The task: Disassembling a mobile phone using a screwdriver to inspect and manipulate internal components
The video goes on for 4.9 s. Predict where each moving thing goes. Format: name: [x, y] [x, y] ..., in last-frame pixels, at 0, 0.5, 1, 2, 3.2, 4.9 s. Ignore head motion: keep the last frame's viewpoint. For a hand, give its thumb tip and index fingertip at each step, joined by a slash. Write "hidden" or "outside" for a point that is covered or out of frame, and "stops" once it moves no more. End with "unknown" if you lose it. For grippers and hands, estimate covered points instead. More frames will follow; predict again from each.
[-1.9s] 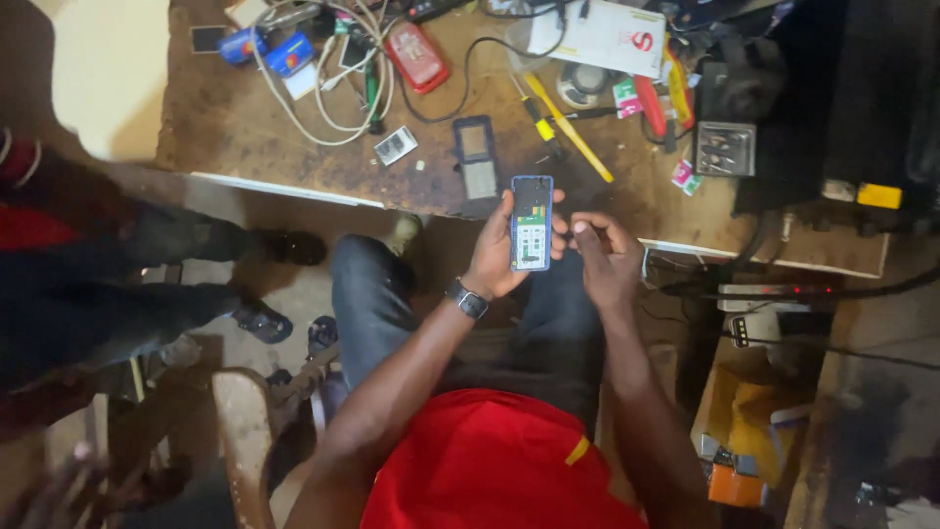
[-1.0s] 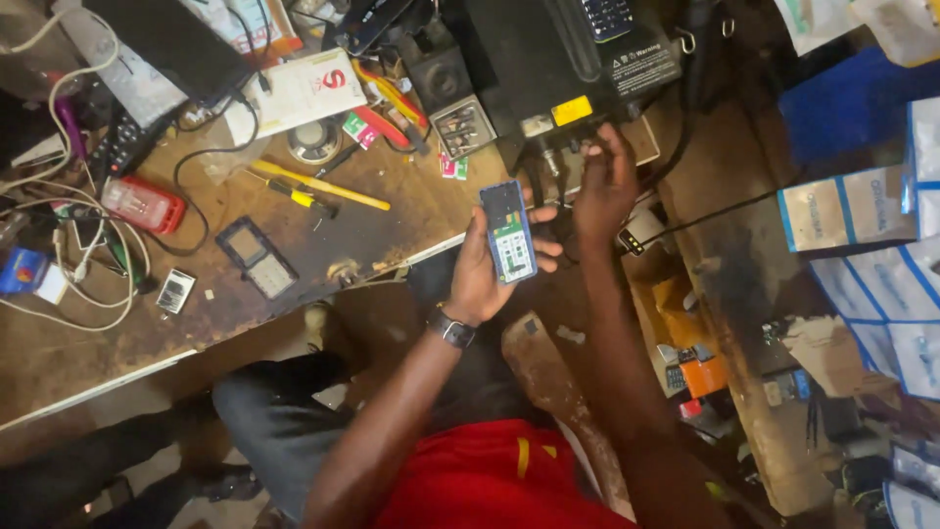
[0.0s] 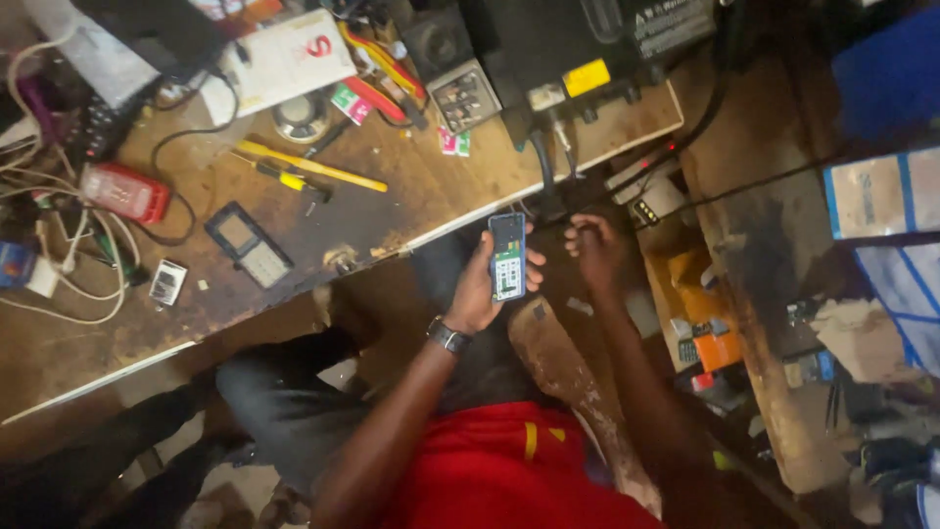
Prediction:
blue phone housing: [508, 256] [528, 268] [532, 261] [546, 251] [544, 258] [514, 269]
green circuit board with white keypad: [508, 266] [527, 277] [531, 269] [544, 259] [543, 265] [514, 277]
small black phone inner plate: [507, 232] [530, 248] [532, 241] [549, 231] [547, 239] [515, 248]
left hand: [486, 233]/[532, 229] [516, 248]/[545, 250] [519, 243]/[547, 241] [538, 233]/[558, 235] [535, 233]/[555, 239] [500, 251]/[535, 247]
right hand: [585, 228]/[577, 220] [564, 229]/[557, 222] [574, 224]/[571, 221] [533, 183]/[525, 177] [548, 177]/[551, 171] [616, 125]/[610, 119]

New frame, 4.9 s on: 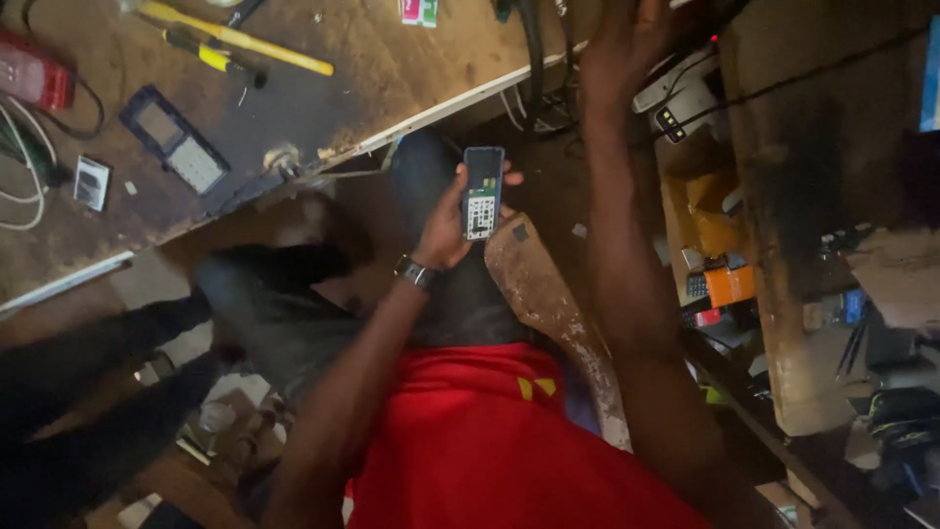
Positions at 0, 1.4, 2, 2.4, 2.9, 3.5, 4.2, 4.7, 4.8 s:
blue phone housing: [482, 193] [370, 216] [234, 209] [230, 192] [238, 194] [198, 223] [201, 194] [222, 226] [219, 226]
green circuit board with white keypad: [480, 203] [376, 225] [243, 218] [238, 202] [245, 204] [207, 230] [211, 203] [230, 235] [227, 235]
yellow and black screwdriver: [209, 56] [209, 56] [209, 56] [209, 56] [209, 56] [209, 56] [185, 73] [214, 67] [239, 80]
small black phone inner plate: [483, 166] [354, 190] [207, 183] [204, 167] [213, 169] [169, 203] [171, 167] [198, 203] [195, 203]
left hand: [462, 169]/[510, 166] [325, 204]/[382, 174] [168, 208]/[238, 159] [179, 183]/[223, 145] [189, 186]/[240, 150] [144, 226]/[197, 181] [145, 196]/[193, 170] [171, 223]/[226, 193] [171, 223]/[226, 191]
right hand: outside [372, 215]/[358, 207] [238, 204]/[229, 193] [221, 203]/[203, 194] [240, 177]/[230, 169] [249, 83]/[211, 61] [217, 102]/[200, 78] [228, 60]/[223, 50] [222, 58]/[233, 55]

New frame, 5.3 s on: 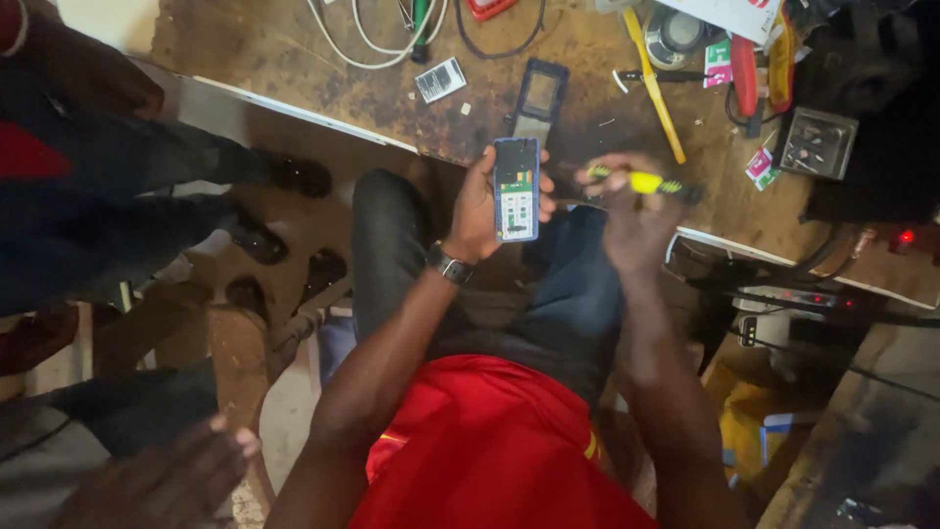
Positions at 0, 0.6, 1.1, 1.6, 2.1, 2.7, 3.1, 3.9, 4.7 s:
yellow and black screwdriver: [640, 182] [583, 193] [618, 171] [611, 175] [608, 166] [616, 189] [595, 189] [580, 193] [632, 155]
left hand: [490, 150]/[548, 156] [489, 149]/[547, 155] [487, 148]/[546, 159] [485, 147]/[540, 159] [508, 152]/[540, 165] [512, 149]/[547, 164] [514, 149]/[549, 162] [525, 150]/[549, 164] [508, 141]/[558, 170]
right hand: [611, 174]/[595, 166] [572, 178]/[565, 168] [608, 160]/[587, 155] [598, 167]/[579, 159] [600, 157]/[575, 151] [600, 176]/[591, 163] [583, 180]/[575, 164] [573, 173]/[565, 176] [627, 147]/[602, 142]

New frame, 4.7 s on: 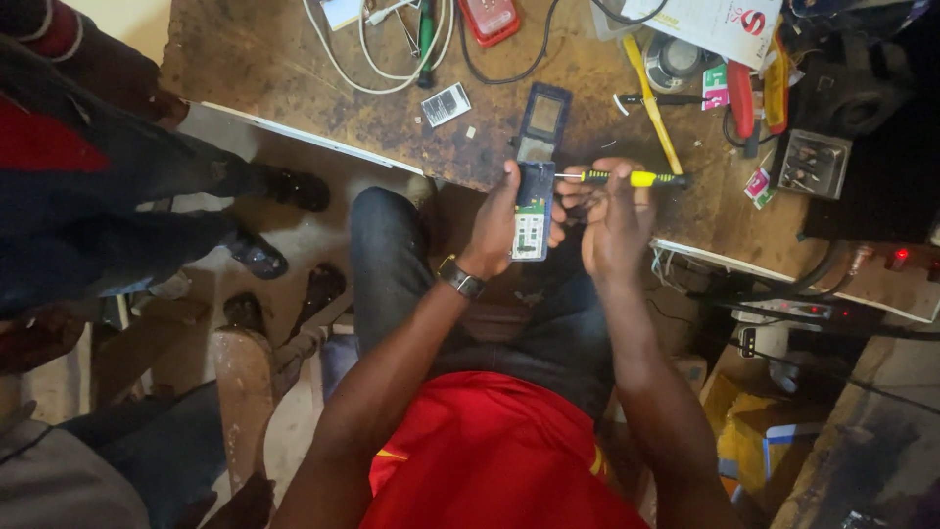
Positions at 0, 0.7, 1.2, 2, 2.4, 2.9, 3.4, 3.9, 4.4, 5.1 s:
blue phone housing: [533, 212] [525, 207] [514, 208] [525, 217] [531, 228] [533, 231] [530, 220] [531, 222] [526, 216] [512, 194]
green circuit board with white keypad: [530, 220] [523, 216] [513, 217] [524, 225] [528, 235] [530, 238] [528, 229] [529, 231] [525, 225] [515, 203]
yellow and black screwdriver: [633, 178] [602, 175] [634, 132] [597, 217] [606, 211] [640, 190] [606, 238] [623, 219] [619, 217] [570, 276]
small black phone inner plate: [536, 182] [550, 172] [576, 122] stops
left hand: [511, 165]/[560, 191] [495, 165]/[547, 186] [484, 164]/[548, 180] [504, 171]/[560, 193] [514, 180]/[560, 214] [520, 181]/[559, 222] [501, 172]/[558, 189] [501, 170]/[560, 190] [494, 170]/[554, 183] [471, 164]/[537, 151]
right hand: [628, 170]/[602, 164] [565, 178]/[580, 172] [610, 128]/[613, 123] [576, 214]/[570, 196] [588, 204]/[577, 191] [627, 189]/[603, 182] [585, 230]/[581, 217] [610, 209]/[592, 203] [602, 213]/[583, 211] [544, 264]/[548, 247]

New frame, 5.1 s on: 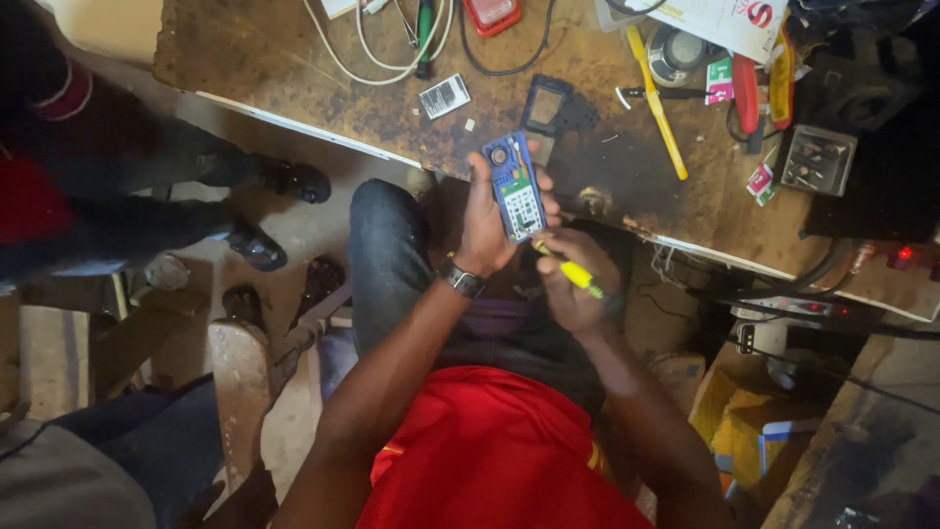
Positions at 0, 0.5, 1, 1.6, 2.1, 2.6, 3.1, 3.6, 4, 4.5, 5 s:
blue phone housing: [514, 187] [514, 189] [512, 185] [503, 186] [506, 188] [483, 176] [500, 176] [506, 179] [539, 204] [546, 224] [543, 220]
green circuit board with white keypad: [517, 195] [517, 197] [519, 192] [509, 194] [512, 195] [495, 177] [517, 176] [521, 182] [543, 215] [546, 234] [539, 229]
yellow and black screwdriver: [571, 270] [556, 272] [522, 286] [584, 263] [569, 278] [525, 293] [562, 282] [594, 285] [646, 232] [635, 208] [612, 159]
left hand: [473, 156]/[540, 143] [471, 163]/[548, 154] [476, 170]/[534, 158] [459, 166]/[522, 154] [465, 163]/[533, 154] [434, 164]/[497, 138] [496, 162]/[517, 140] [523, 196]/[522, 131] [535, 225]/[563, 175] [535, 241]/[568, 180] [532, 234]/[563, 186]
right hand: [545, 259]/[549, 241] [528, 262]/[528, 239] [505, 262]/[511, 245] [558, 253]/[551, 237] [542, 271]/[539, 254] [503, 273]/[505, 259] [536, 269]/[543, 239] [569, 279]/[572, 244] [622, 230]/[615, 203] [613, 204]/[606, 184] [586, 161]/[578, 170]

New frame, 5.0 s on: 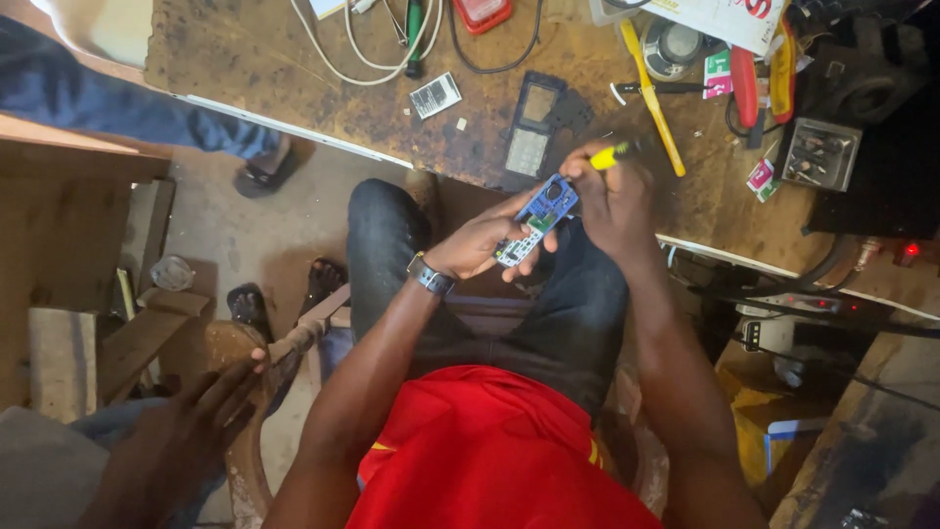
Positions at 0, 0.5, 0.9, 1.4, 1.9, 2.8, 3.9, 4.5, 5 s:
blue phone housing: [536, 220] [537, 224] [542, 224] [515, 185] [506, 158] [497, 164] [531, 113] [529, 76] [528, 80]
green circuit board with white keypad: [532, 229] [531, 232] [538, 234] [522, 197] [516, 176] [556, 151] [594, 138] [606, 137] [617, 137]
yellow and black screwdriver: [602, 159] [615, 149] [639, 149] [585, 198] [543, 213] [597, 181] [634, 160] [646, 162] [656, 164]
left hand: [524, 235]/[555, 186] [526, 238]/[561, 189] [527, 238]/[566, 188] [515, 200]/[523, 149] [507, 168]/[519, 137] [485, 153]/[484, 122] [553, 152]/[519, 97] [547, 124]/[546, 81] [593, 136]/[588, 118]
right hand: [575, 161]/[569, 170] [590, 154]/[571, 170] [621, 159]/[593, 165] [571, 192]/[565, 184] [512, 213]/[528, 179] [573, 182]/[568, 163] [613, 155]/[598, 148] [623, 155]/[612, 151] [635, 156]/[622, 150]

